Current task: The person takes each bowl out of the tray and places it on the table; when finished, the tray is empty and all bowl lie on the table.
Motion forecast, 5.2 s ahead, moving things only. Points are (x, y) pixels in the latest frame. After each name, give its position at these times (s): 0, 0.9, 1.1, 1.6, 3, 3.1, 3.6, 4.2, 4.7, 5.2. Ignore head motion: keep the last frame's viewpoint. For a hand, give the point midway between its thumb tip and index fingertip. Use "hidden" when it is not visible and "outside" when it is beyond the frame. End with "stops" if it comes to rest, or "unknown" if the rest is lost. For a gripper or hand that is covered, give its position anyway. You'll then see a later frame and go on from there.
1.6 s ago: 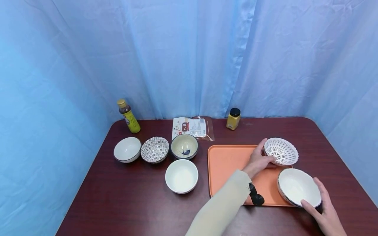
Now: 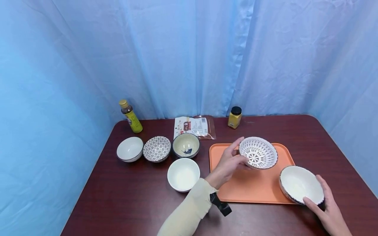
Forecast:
white bowl with radial dash pattern: (258, 153) (220, 156) (211, 159) (184, 164) (150, 180) stops
left hand: (249, 147) (211, 150) (202, 153) (176, 160) (143, 177) (144, 177) (145, 177) (145, 175) (142, 174) (129, 165)

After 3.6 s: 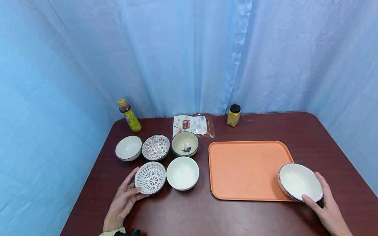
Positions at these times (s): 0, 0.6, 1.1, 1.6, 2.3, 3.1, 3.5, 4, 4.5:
left hand: (144, 176) (144, 174) (141, 173) (128, 164) (181, 151) (233, 156) (256, 163) (272, 170) (284, 173)

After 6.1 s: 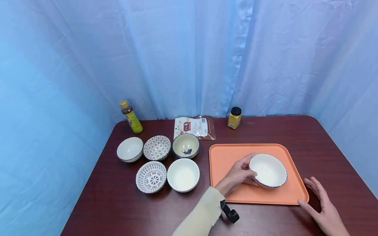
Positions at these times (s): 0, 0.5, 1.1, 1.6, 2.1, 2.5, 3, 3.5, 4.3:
white bowl with dark speckled rim: (268, 171) (258, 164) (239, 156) (214, 153) (191, 156) (171, 159) (146, 160) (123, 166) (119, 177)
left hand: (259, 162) (248, 156) (229, 149) (203, 147) (182, 152) (163, 155) (137, 158) (116, 166) (112, 176)
right hand: (305, 185) (299, 186) stops

